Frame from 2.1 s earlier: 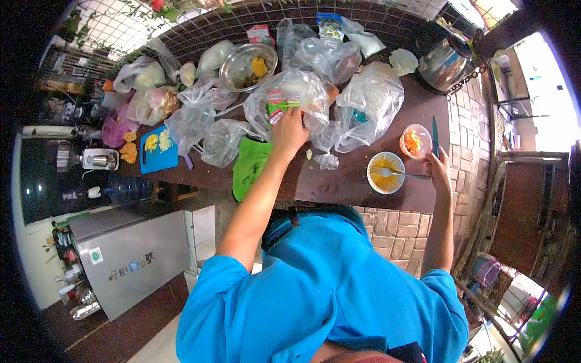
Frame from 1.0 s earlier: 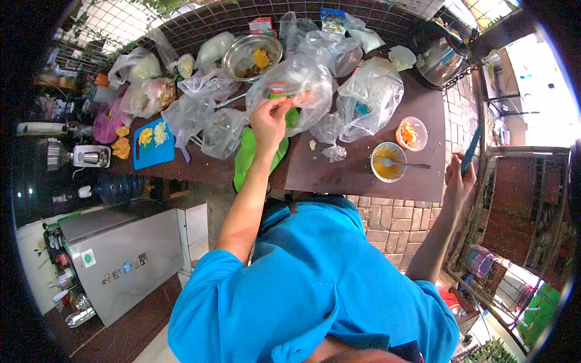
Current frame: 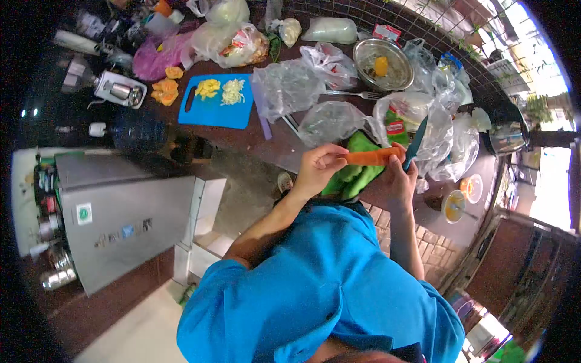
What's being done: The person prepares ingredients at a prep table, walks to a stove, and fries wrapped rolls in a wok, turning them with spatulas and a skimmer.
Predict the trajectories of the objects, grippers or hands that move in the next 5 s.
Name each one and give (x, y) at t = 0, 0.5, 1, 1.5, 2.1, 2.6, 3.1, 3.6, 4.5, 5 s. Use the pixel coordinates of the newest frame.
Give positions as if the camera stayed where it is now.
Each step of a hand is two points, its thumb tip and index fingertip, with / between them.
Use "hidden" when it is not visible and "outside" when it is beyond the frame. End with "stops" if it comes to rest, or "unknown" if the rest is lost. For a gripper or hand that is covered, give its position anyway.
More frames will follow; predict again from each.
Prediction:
teal knife: (416, 143) (407, 176) (449, 176) (463, 167) (451, 150) (447, 147) (454, 150) (455, 144) (423, 120) (422, 141)
whole carrot: (372, 157) (375, 162) (417, 157) (431, 153) (440, 144) (436, 146) (441, 147) (440, 142) (409, 126) (415, 130)
left hand: (343, 160)/(342, 148) (279, 101)/(275, 83) (315, 81)/(320, 69) (319, 89)/(316, 50) (347, 102)/(354, 87) (383, 141)/(394, 136) (414, 136)/(412, 136) (410, 122)/(409, 115) (391, 136)/(394, 124) (374, 163)/(376, 157)
right hand: (390, 156)/(393, 145) (383, 170)/(391, 164) (426, 164)/(436, 163) (442, 156)/(453, 155) (440, 146)/(449, 141) (435, 145)/(447, 143) (444, 147)/(454, 145) (445, 143)/(457, 142) (418, 132)/(429, 126) (410, 133)/(416, 134)

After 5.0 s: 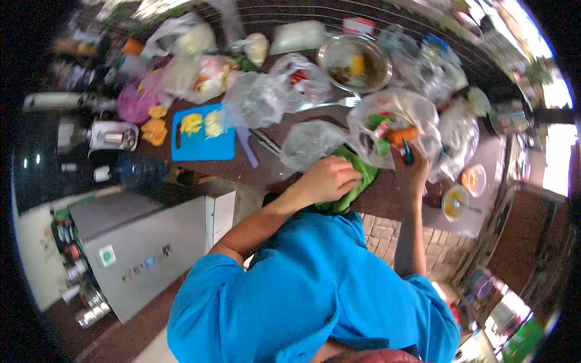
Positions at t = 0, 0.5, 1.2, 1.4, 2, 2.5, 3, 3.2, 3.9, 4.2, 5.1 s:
teal knife: (407, 152) (290, 157) (225, 157) (214, 150) (226, 129) (198, 135) (199, 145) (198, 147) (189, 143) (194, 143) (202, 142)
pink plastic bag: (142, 97) (142, 97) (142, 97) (142, 97) (142, 97) (142, 97) (142, 97) (142, 97) (142, 93) (152, 90) (150, 90)
left hand: (355, 185)/(357, 177) (259, 184)/(259, 178) (179, 164)/(181, 162) (179, 154)/(180, 149) (171, 118)/(165, 109) (169, 110)/(168, 101) (160, 107)/(161, 95) (139, 102)/(136, 91) (143, 116)/(145, 111) (142, 102)/(142, 99) (142, 99)/(142, 101)
right hand: (392, 146)/(399, 145) (282, 167)/(283, 176) (217, 163)/(219, 172) (208, 156)/(212, 167) (218, 139)/(222, 152) (192, 140)/(193, 152) (193, 150)/(193, 160) (194, 151)/(193, 163) (186, 149)/(185, 159) (190, 149)/(190, 161) (195, 150)/(197, 156)

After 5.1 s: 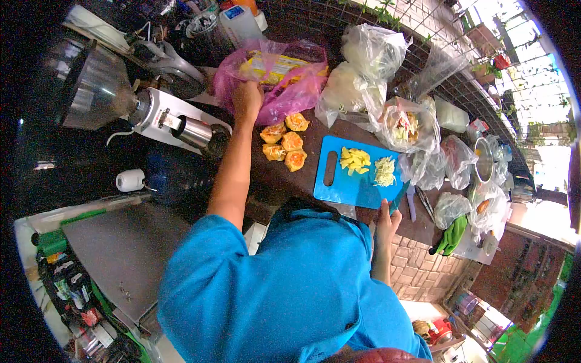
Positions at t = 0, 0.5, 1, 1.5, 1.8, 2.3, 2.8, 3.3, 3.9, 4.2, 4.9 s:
teal knife: (399, 197) (400, 200) (405, 218) (426, 223) (460, 226) (481, 225) (483, 215) (480, 212) (470, 214) (461, 211) (466, 233)
left hand: (259, 87)/(255, 89) (264, 83)/(262, 82) (271, 81)/(262, 86) (399, 166)/(403, 159) (435, 193)/(436, 187) (461, 212)/(459, 210) (450, 207)/(449, 204) (446, 205)/(446, 202) (433, 198)/(431, 195) (423, 188)/(422, 186) (418, 127)/(422, 128)
right hand: (384, 201)/(381, 207) (385, 203)/(381, 210) (387, 218)/(380, 224) (409, 221)/(402, 228) (443, 224)/(436, 232) (467, 223)/(461, 231) (469, 217)/(463, 221) (463, 213)/(463, 219) (453, 215)/(449, 223) (444, 213)/(441, 222) (448, 231)/(445, 238)

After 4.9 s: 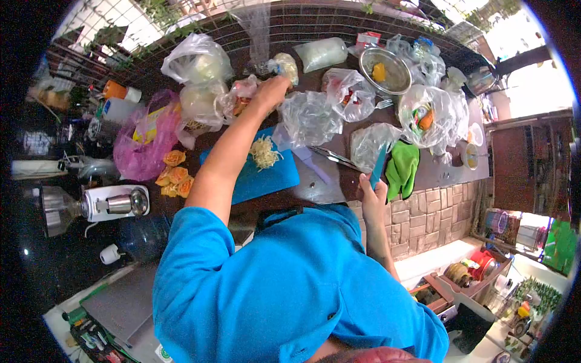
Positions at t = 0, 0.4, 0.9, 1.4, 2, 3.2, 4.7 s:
teal knife: (379, 167) (389, 165) (387, 167) (331, 179) (233, 188) (273, 204) hidden
purple cleaver: (309, 162) (309, 162) (309, 162) (309, 162) (307, 163) (333, 199) (416, 351)
left hand: (282, 89)/(288, 86) (288, 83)/(290, 80) (297, 79)/(304, 71) (308, 201)/(309, 192) (233, 202)/(229, 199) (310, 227)/(305, 227) (445, 316)/(447, 315)
right hand: (361, 175)/(363, 185) (371, 173)/(370, 184) (369, 173)/(367, 185) (315, 181)/(309, 189) (309, 184)/(318, 170) (350, 230)/(348, 232) (421, 349)/(422, 343)

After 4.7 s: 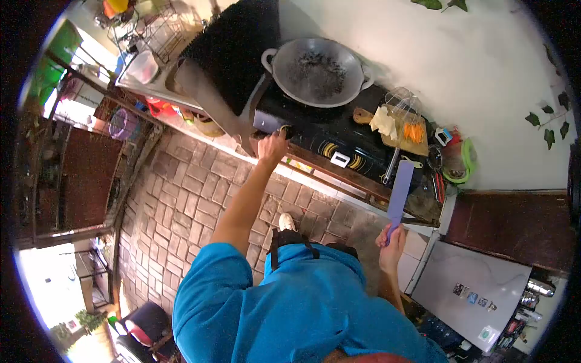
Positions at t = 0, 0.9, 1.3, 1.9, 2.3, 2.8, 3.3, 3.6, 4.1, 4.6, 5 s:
purple cleaver: (399, 198) (448, 151) (403, 117) (397, 122) (366, 116) (376, 116) (382, 139) (387, 167) (340, 228) (313, 208) (301, 198)
left hand: (287, 143)/(281, 137) (262, 222)/(263, 219) (267, 205)/(262, 206) (263, 184)/(258, 183) (265, 171)/(260, 170) (259, 166)/(255, 166) (285, 144)/(275, 146) (291, 138)/(280, 144) (283, 129)/(289, 141) (287, 132)/(282, 136) (289, 135)/(282, 133)
right hand: (399, 227)/(389, 228) (436, 184)/(425, 175) (406, 154)/(390, 156) (396, 159)/(377, 163) (360, 148)/(342, 151) (350, 148)/(335, 145) (341, 169)/(329, 167) (358, 195)/(341, 191) (332, 250)/(322, 251) (313, 226)/(307, 230) (304, 214)/(300, 217)

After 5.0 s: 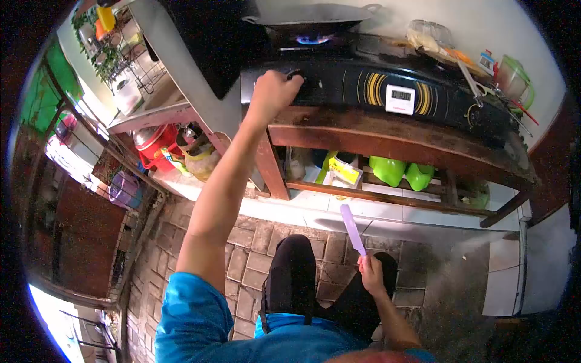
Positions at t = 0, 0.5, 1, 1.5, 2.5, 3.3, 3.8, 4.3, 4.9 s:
purple cleaver: (353, 231) (416, 231) (447, 25) outside outside outside outside (220, 6) outside
wrapped spring roll: hidden hidden hidden hidden (440, 44) (438, 47) (359, 1) (332, 24) (332, 24)
left hand: (298, 80)/(288, 92) (278, 183)/(289, 181) (239, 279)/(253, 277) (265, 27)/(292, 42) (410, 1)/(421, 13) outside/(374, 2) outside/(276, 0) (204, 6)/(223, 15) outside
right hand: (365, 255)/(360, 264) (431, 301)/(400, 316) (521, 98)/(495, 122) outside (448, 36)/(447, 38) (444, 38)/(447, 45) outside outside (462, 74)/(473, 66)

